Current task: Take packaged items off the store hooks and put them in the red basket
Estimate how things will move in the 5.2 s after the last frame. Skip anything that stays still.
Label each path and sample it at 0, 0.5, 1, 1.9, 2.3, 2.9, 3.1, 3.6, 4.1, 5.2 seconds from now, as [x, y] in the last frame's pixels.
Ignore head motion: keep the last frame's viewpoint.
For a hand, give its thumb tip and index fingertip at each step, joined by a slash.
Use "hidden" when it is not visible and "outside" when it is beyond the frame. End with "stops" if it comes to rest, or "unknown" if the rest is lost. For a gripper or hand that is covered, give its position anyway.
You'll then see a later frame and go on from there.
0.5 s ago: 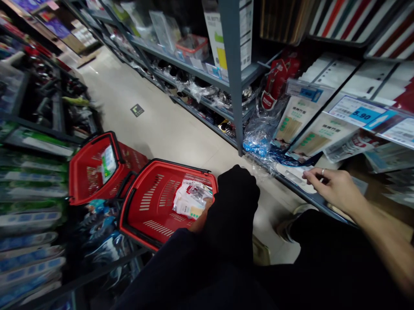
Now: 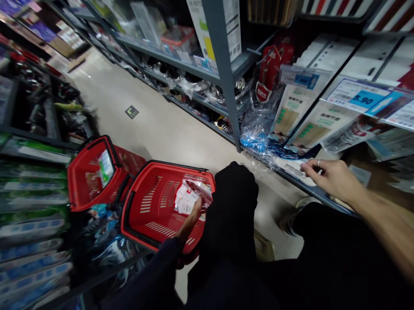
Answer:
red and clear packet: [179, 196] [164, 200] [377, 154] [362, 156] [358, 169] [373, 157] [372, 159] [375, 152] [370, 147] [404, 144]
right hand: [302, 167]/[304, 172] [296, 167]/[294, 174] outside/[366, 152] [383, 142]/[371, 137] [413, 134]/[397, 130] outside outside outside outside outside

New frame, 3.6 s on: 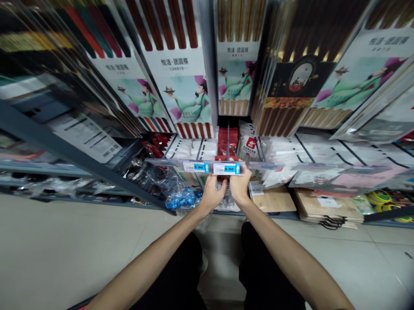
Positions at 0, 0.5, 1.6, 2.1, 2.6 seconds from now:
left hand: [225, 180]/[225, 170] [227, 181]/[229, 171] [216, 174]/[215, 177] stops
right hand: [232, 160]/[230, 160] [230, 163]/[233, 155] [246, 172]/[240, 176] [239, 173]/[240, 179] [240, 173]/[240, 176]

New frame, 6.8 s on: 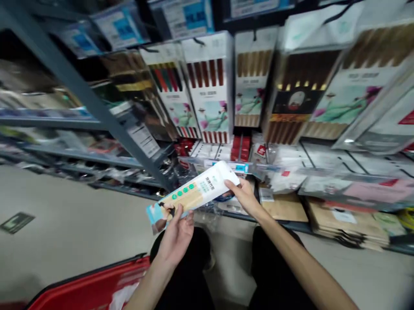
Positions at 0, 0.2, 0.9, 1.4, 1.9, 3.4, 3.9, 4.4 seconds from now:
white pack of bamboo skewers: [193, 195] [227, 192] [243, 204] [235, 215] [223, 210] [218, 184] stops
left hand: [186, 209]/[186, 206] [225, 228]/[228, 228] [240, 197]/[241, 192] [233, 200]/[236, 199] [220, 185]/[222, 184] [213, 166]/[213, 165] stops
right hand: [227, 182]/[223, 181] [239, 178]/[233, 178] [247, 180]/[242, 183] [235, 187]/[233, 187] [224, 189]/[225, 193] [221, 167]/[222, 164] stops

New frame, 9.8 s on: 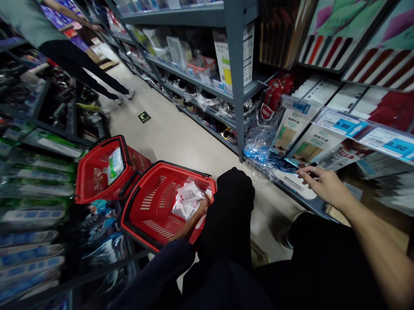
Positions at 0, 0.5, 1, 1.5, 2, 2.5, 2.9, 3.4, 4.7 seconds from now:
white pack of bamboo skewers: hidden hidden [195, 197] [224, 169] [302, 168] [331, 193] [314, 173] [308, 169] [295, 162]
right hand: [298, 172]/[297, 174] [302, 174]/[298, 178] [294, 173]/[291, 176] [298, 168]/[286, 175] [329, 182]/[326, 171] [369, 170]/[357, 171] [336, 168]/[329, 162] [329, 148]/[321, 149] [311, 155]/[308, 158]

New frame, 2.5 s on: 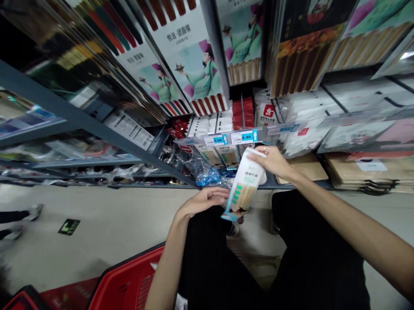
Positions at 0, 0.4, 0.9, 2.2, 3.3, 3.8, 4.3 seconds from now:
white pack of bamboo skewers: [245, 184] [228, 178] [222, 179] [215, 177] [201, 156] stops
left hand: [224, 200]/[228, 190] [227, 173]/[228, 172] [210, 166]/[214, 166] [211, 168]/[213, 165] [190, 144]/[188, 141] stops
right hand: [247, 157]/[248, 158] [233, 168]/[231, 164] [219, 159]/[221, 159] [219, 167]/[223, 167] [200, 138]/[203, 136] [201, 138]/[203, 137] unknown

